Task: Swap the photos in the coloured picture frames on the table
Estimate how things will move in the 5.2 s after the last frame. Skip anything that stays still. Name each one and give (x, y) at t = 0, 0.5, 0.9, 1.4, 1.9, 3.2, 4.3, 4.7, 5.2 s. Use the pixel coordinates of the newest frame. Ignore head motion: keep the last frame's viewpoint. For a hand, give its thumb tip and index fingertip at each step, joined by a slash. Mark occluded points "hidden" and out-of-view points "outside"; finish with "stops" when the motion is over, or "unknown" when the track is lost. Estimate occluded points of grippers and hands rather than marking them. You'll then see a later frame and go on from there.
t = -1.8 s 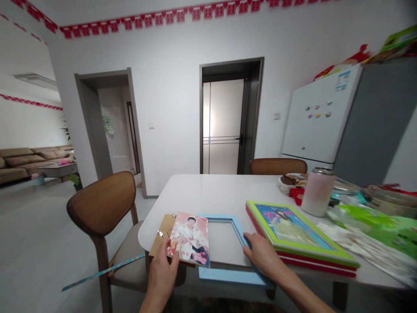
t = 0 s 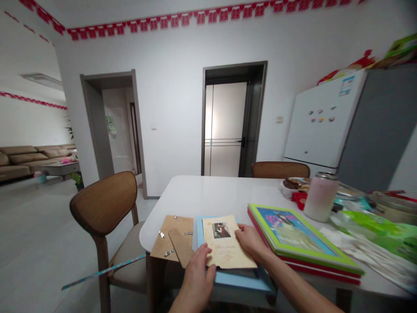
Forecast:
light blue picture frame: (229, 249) (229, 249) (229, 249) (229, 249) (229, 249) (229, 249) (229, 249) (221, 249) (224, 250)
brown backing board with stand: (173, 238) (173, 238) (173, 238) (175, 236) (225, 247) (229, 250) (224, 247) (223, 251) (223, 252)
left hand: (211, 266)/(211, 250) (215, 267)/(222, 274) (208, 272)/(211, 257) (161, 255)/(164, 237) (220, 277)/(216, 252) (225, 289)/(221, 268) (219, 285)/(217, 268) (219, 289)/(216, 268) (224, 301)/(220, 265)
right hand: (238, 232)/(230, 228) (232, 236)/(234, 227) (217, 237)/(213, 230) (180, 252)/(178, 236) (246, 266)/(233, 252) (239, 244)/(234, 246) (207, 245)/(208, 254) (213, 226)/(213, 231) (214, 218)/(215, 220)

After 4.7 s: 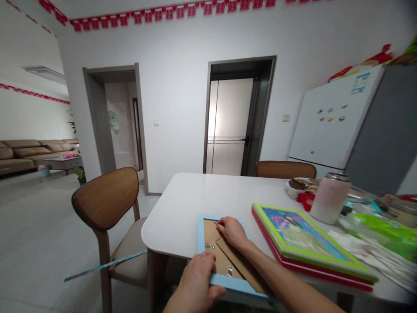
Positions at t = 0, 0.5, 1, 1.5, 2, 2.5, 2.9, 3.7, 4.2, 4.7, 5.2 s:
light blue picture frame: (227, 250) (228, 251) (237, 227) (321, 222) (295, 221) (229, 193) (245, 195) (245, 195) (230, 200) (253, 262) (241, 258)
brown backing board with stand: (227, 251) (227, 251) hidden hidden hidden hidden hidden hidden hidden (249, 258) (240, 257)
pink portrait photo with cream back: hidden hidden (244, 223) (324, 221) (296, 218) (228, 192) (242, 193) (242, 193) (231, 198) hidden hidden
lime green picture frame: (302, 236) (302, 236) (302, 236) (302, 236) (290, 244) (224, 209) (225, 199) stops
red picture frame: (313, 270) (313, 270) (313, 270) (313, 270) (293, 253) (225, 213) (238, 217) stops
red picture frame: (313, 277) (313, 277) (313, 277) (313, 277) (295, 259) (227, 217) (244, 222) stops
left hand: (223, 290)/(220, 269) (228, 303)/(224, 265) (237, 236)/(231, 228) (286, 236)/(277, 224) (267, 249)/(264, 228) (211, 205)/(209, 202) (232, 193)/(215, 174) (210, 177)/(226, 201) (217, 215)/(220, 221) (279, 305)/(276, 269) (279, 302)/(280, 282)
right hand: (216, 225)/(216, 230) (217, 216)/(218, 218) (247, 237)/(240, 230) (338, 230)/(321, 221) (313, 229)/(301, 228) (244, 199)/(244, 198) (245, 191)/(254, 167) (236, 181)/(234, 205) (225, 221)/(220, 215) (279, 244)/(262, 228) (264, 258)/(255, 242)

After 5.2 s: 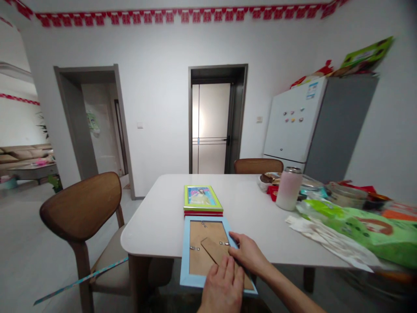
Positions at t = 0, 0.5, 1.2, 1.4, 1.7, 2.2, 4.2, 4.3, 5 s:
light blue picture frame: (212, 250) (211, 247) (211, 247) (211, 247) (211, 247) (208, 249) (216, 252) (222, 248) (222, 243)
brown backing board with stand: (211, 249) (210, 246) (210, 246) (210, 246) (210, 246) (208, 249) (158, 241) (155, 240) (153, 241)
pink portrait photo with cream back: hidden hidden hidden hidden hidden hidden (215, 249) (221, 246) (197, 232)
left hand: (243, 282)/(244, 265) (212, 294)/(208, 268) (211, 292)/(207, 264) (210, 292)/(208, 267) (211, 291)/(208, 271) (212, 292)/(208, 268) (145, 235)/(148, 227) (146, 229)/(149, 221) (189, 231)/(189, 216)
right hand: (233, 247)/(227, 234) (229, 240)/(223, 241) (214, 268)/(210, 270) (209, 256)/(203, 254) (195, 243)/(193, 246) (200, 223)/(201, 219) (236, 254)/(230, 241) (237, 249)/(226, 244) (242, 244)/(234, 239)

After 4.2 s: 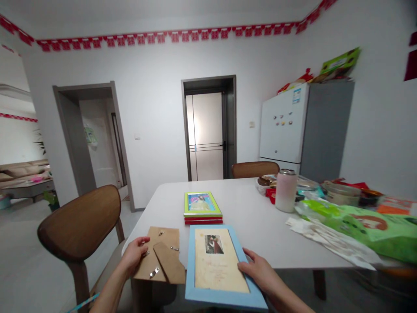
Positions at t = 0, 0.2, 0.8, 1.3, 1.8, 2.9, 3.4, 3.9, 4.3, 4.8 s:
light blue picture frame: (219, 262) (224, 256) (224, 251) (222, 254) (216, 253) stops
brown backing board with stand: (161, 254) (158, 253) (155, 254) (155, 254) (155, 254) (155, 254) (155, 254) (155, 254) (158, 247) (196, 249)
pink portrait photo with cream back: (218, 258) (222, 254) (197, 242) (190, 255) (189, 239) (219, 250) (215, 251) (212, 251) (213, 244) (213, 244)
left hand: (147, 248)/(150, 239) (148, 242)/(151, 233) (191, 241)/(191, 226) (179, 275)/(179, 259) (191, 261)/(195, 243) (218, 301)/(224, 273) (207, 299)/(217, 278) (191, 295)/(195, 262) (147, 278)/(149, 257) (191, 272)/(190, 254)
right hand: (239, 262)/(233, 249) (240, 256)/(229, 253) (245, 251)/(237, 246) (247, 255)/(246, 248) (214, 249)/(210, 245) (233, 236)/(229, 229) (232, 277)/(226, 252) (213, 259)/(209, 249) (161, 274)/(166, 254) (217, 266)/(209, 254)

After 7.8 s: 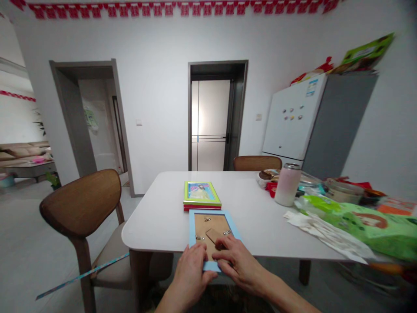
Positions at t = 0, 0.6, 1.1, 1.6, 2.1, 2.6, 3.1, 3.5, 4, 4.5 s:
light blue picture frame: (216, 238) (216, 238) (216, 238) (209, 243) (205, 243) (213, 243) (241, 222) (264, 218) (259, 222) (259, 222)
brown backing board with stand: (215, 237) (215, 237) (215, 237) (211, 243) (208, 244) (214, 243) hidden hidden hidden hidden
pink portrait photo with cream back: hidden hidden hidden hidden hidden hidden (244, 218) (264, 216) (259, 219) (258, 221)
left hand: (215, 273)/(210, 259) (213, 277)/(209, 261) (214, 279)/(208, 264) (212, 281)/(209, 258) (213, 283)/(208, 260) (222, 292)/(223, 261) (236, 228)/(223, 213) (253, 242)/(246, 221) (219, 225)/(212, 213) (193, 210)/(193, 211)
right hand: (220, 261)/(216, 265) (199, 236)/(199, 243) (198, 239)/(200, 247) (206, 221)/(206, 224) (203, 218)/(205, 218) (226, 212)/(224, 216) (250, 228)/(244, 219) (277, 217)/(271, 214) (239, 208)/(237, 203) (198, 216)/(196, 212)

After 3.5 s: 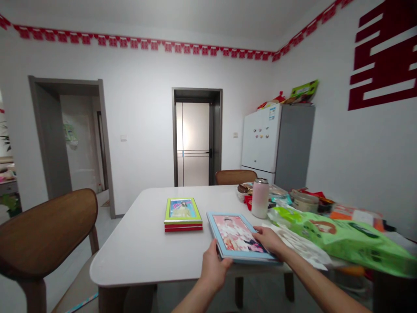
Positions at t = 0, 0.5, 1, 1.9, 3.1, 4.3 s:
lime green picture frame: (182, 210) (182, 210) (179, 220) (188, 266) (186, 270) (185, 268)
left hand: (230, 262)/(224, 240) (199, 247)/(193, 234) (172, 232)/(173, 232) (206, 299)/(209, 282) outside/(180, 288) outside/(179, 297)
right hand: (252, 232)/(247, 230) (218, 226)/(217, 221) (178, 238)/(176, 234) (205, 262)/(198, 252) (190, 246)/(187, 247) (169, 262)/(168, 265)

